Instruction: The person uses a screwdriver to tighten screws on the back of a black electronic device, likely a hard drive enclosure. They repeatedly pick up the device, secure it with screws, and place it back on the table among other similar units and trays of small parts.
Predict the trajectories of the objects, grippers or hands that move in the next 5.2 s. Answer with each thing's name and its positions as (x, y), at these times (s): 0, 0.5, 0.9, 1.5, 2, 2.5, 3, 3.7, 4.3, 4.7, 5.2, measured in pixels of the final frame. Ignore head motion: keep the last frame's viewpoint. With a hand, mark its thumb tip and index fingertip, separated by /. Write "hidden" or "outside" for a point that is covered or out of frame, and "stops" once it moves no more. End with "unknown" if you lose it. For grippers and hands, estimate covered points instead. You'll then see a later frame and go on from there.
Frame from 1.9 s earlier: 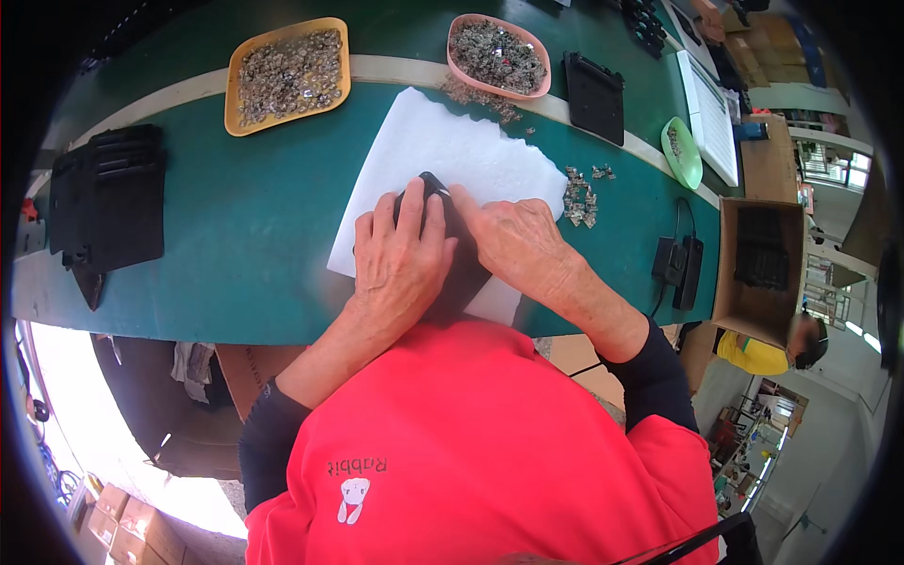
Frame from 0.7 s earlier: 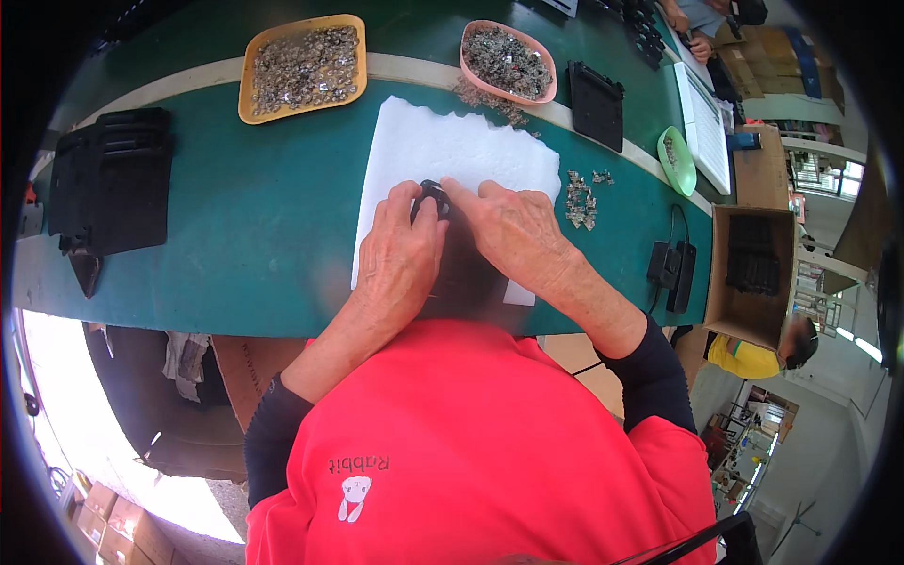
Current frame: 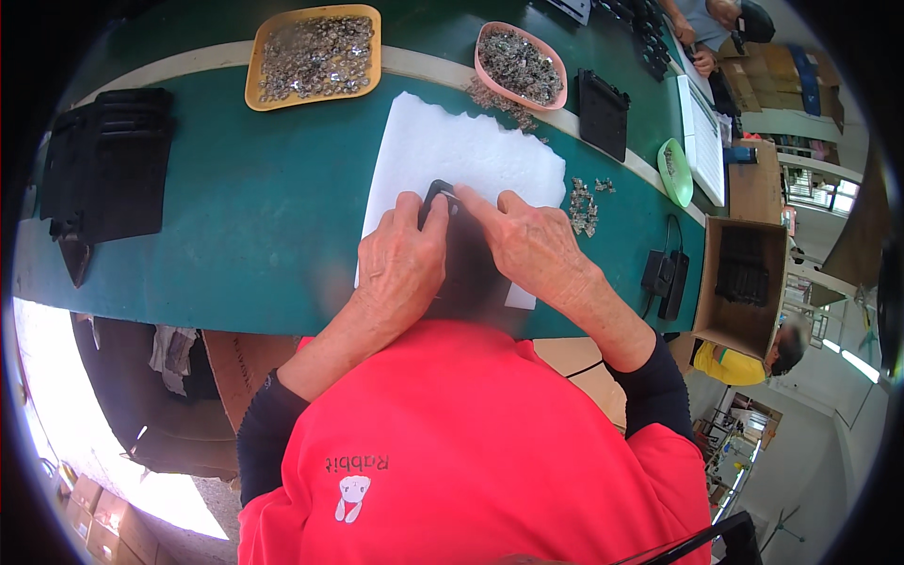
yellow-handled screwdriver: (480, 213) (481, 214) (482, 206) (483, 205) (484, 201) (484, 191) (488, 202) (485, 197) (478, 197) (479, 200) (494, 201)
right hand: (494, 224)/(465, 190) (487, 222)/(465, 192) (491, 217)/(465, 193) (487, 215)/(465, 197) (489, 213)/(478, 209) (496, 204)/(475, 196) (504, 214)/(477, 193) (496, 208)/(479, 203) (490, 206)/(464, 191) (490, 210)/(467, 194) (488, 202)/(476, 184)

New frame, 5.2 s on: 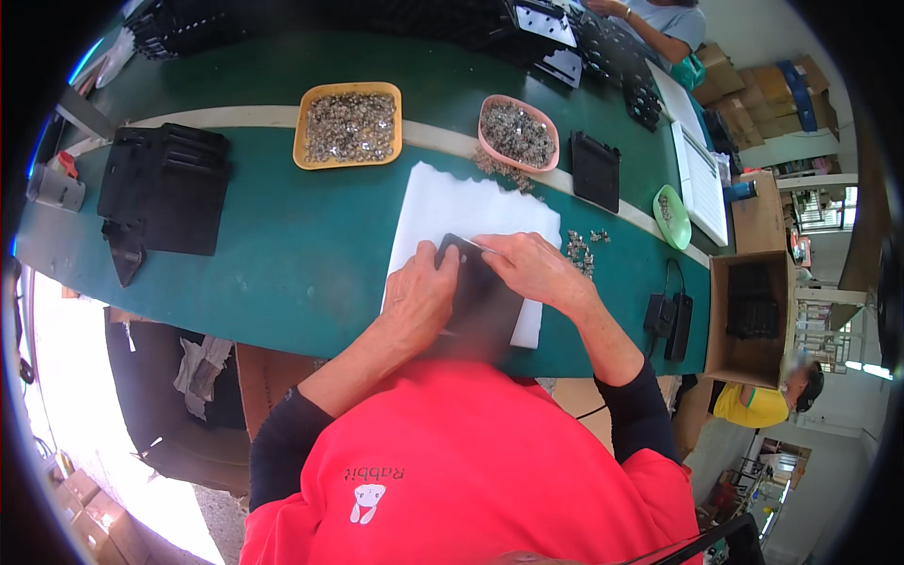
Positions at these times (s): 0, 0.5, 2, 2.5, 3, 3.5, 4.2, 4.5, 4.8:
black plastic device panel: (473, 297) (457, 269) (458, 279) (458, 279) (458, 279) (458, 279) (458, 279) (459, 279) (448, 284)
yellow-handled screwdriver: (497, 254) (542, 236) (473, 174) (509, 193) (506, 204) (513, 202) (506, 213) (507, 238) (509, 240)
left hand: (439, 277)/(452, 248) (464, 234)/(469, 233) (341, 131)/(339, 128) (407, 161)/(410, 154) (463, 216)/(465, 210) (459, 206)/(460, 202) (435, 223)/(431, 219) (442, 259)/(443, 250) (447, 222)/(449, 213)
right hand: (491, 254)/(482, 240) (520, 232)/(517, 234) (462, 182)/(462, 182) (476, 198)/(476, 203) (476, 210)/(474, 214) (470, 210)/(465, 208) (477, 222)/(475, 222) (489, 233)/(489, 229) (487, 247)/(486, 242)

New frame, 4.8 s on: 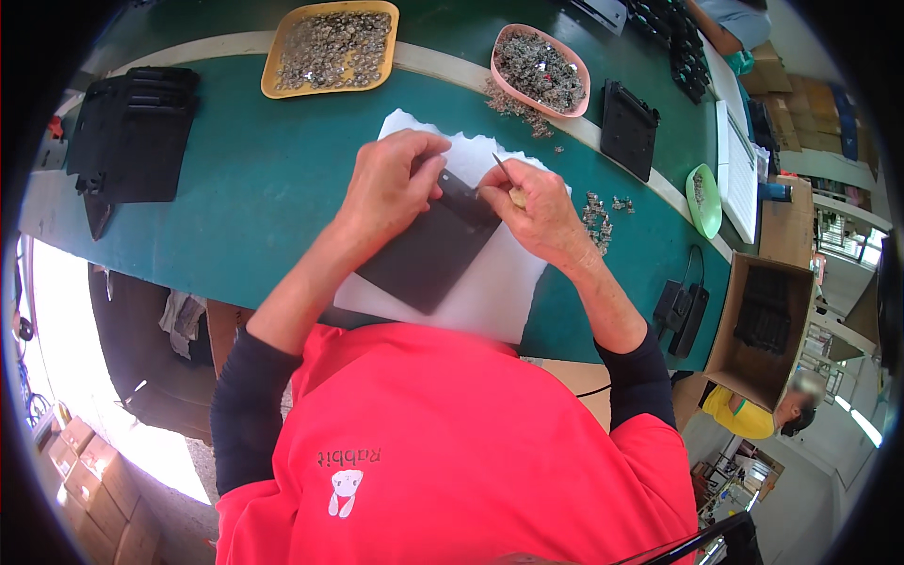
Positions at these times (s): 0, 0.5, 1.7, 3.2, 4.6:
black plastic device panel: (431, 237) (393, 223) (389, 228) (395, 234) (392, 225)
yellow-handled screwdriver: (514, 192) (475, 208) (452, 192) (444, 185) (458, 151)
left hand: (438, 163)/(444, 153) (414, 175)/(415, 168) (390, 176)/(390, 161) (400, 169)/(402, 153) (393, 177)/(389, 156)
right hand: (486, 197)/(486, 191) (461, 211)/(462, 204) (461, 213)/(459, 207) (414, 180)/(415, 168) (434, 157)/(439, 152)

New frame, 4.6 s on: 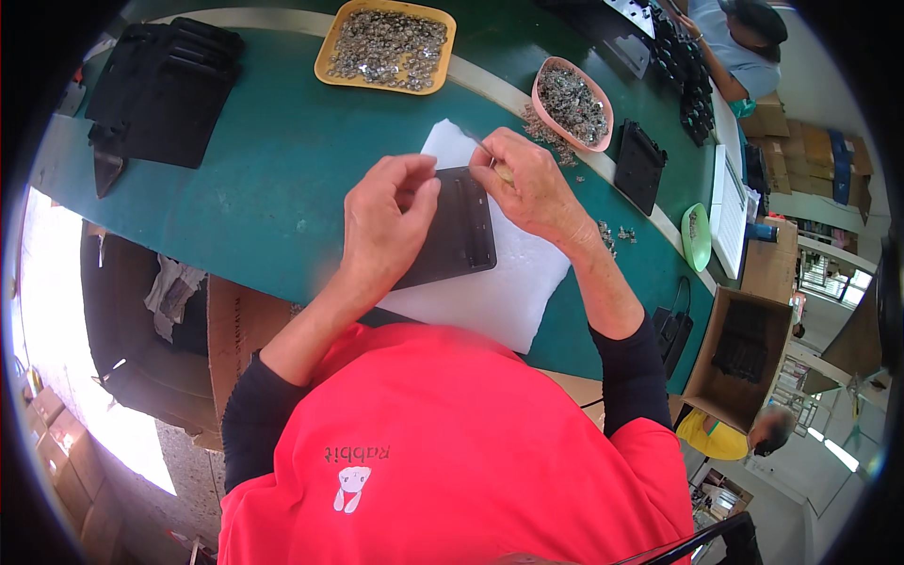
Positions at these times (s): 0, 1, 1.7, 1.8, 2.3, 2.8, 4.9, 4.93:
black plastic device panel: (435, 229) (430, 230) (427, 229) (425, 232) (446, 239) stops
yellow-handled screwdriver: (499, 168) (457, 175) (517, 207) (508, 225) (514, 198) (522, 226) (507, 227) (508, 226)
left hand: (438, 183)/(436, 162) (422, 232)/(398, 179) (437, 221)/(438, 177) (441, 221)/(448, 178) (451, 233)/(453, 188) (443, 229)/(446, 187) (459, 237)/(461, 186) (460, 237)/(461, 186)
right hand: (476, 171)/(481, 166) (472, 179)/(471, 172) (487, 219)/(498, 220) (482, 235)/(492, 232) (496, 207)/(500, 196) (526, 235)/(517, 212) (506, 250)/(504, 232) (506, 248)/(505, 233)

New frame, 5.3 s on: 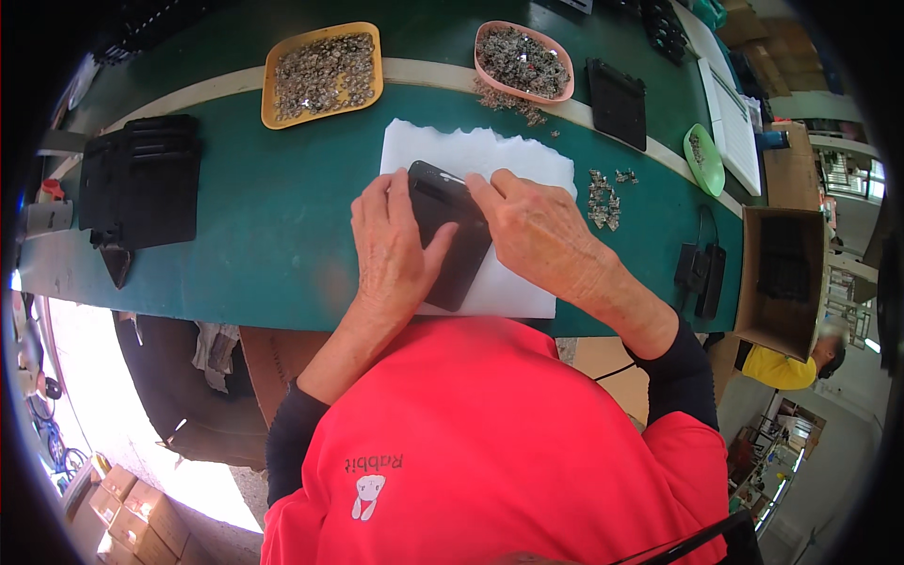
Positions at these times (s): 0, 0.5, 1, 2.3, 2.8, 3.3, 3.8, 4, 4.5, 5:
black plastic device panel: (438, 237) (435, 238) (436, 236) (405, 192) stops
yellow-handled screwdriver: (480, 189) (467, 203) (463, 201) (522, 226) (484, 227) (476, 231) (512, 177) (535, 189) (487, 141) (500, 159)
white foam sheet: (475, 219) (475, 219) (475, 219) (450, 196) stops
left hand: (443, 225)/(407, 171) (433, 223)/(403, 174) (433, 219)/(407, 173) (426, 253)/(449, 229) (443, 231)/(444, 220) (437, 237)/(436, 223) (438, 245)/(451, 226) (439, 250)/(452, 230) (447, 246)/(454, 232) (450, 248)/(456, 232)
right hand: (498, 212)/(475, 186) (474, 220)/(448, 187) (470, 217)/(444, 184) (515, 227)/(508, 226) (486, 229)/(485, 230) (488, 241)/(484, 236) (501, 174)/(492, 170) (515, 200)/(515, 192) (465, 150)/(469, 156) (474, 167)/(477, 163)

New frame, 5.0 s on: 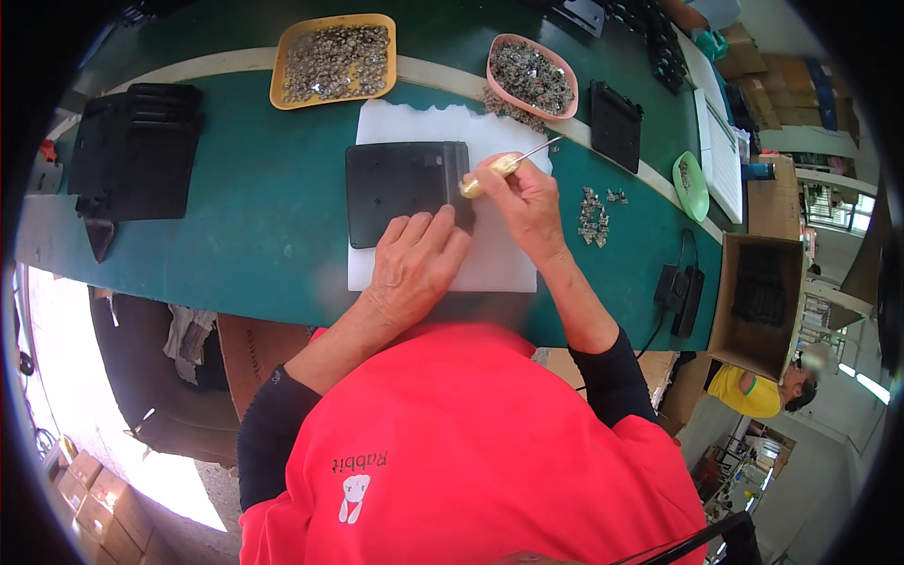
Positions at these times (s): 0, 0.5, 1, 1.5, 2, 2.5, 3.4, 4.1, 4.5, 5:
yellow-handled screwdriver: (501, 167) (511, 163) (510, 163) (490, 100) (474, 120) (501, 207) (484, 192) (512, 161) (485, 172) (480, 163)
left hand: (443, 250)/(451, 234) (443, 248)/(452, 234) (442, 240)/(449, 227) (440, 234)/(448, 203) (442, 236)/(450, 205) (442, 238)/(448, 203) (434, 235)/(444, 202) (436, 223)/(447, 198) stops
right hand: (476, 172)/(478, 168) (488, 167)/(486, 163) (488, 169)/(485, 166) (464, 108)/(469, 116) (458, 126)/(470, 134) (502, 214)/(503, 208) (481, 197)/(489, 195) (482, 166)/(480, 169) (466, 178)/(470, 169) (459, 175)/(466, 173)

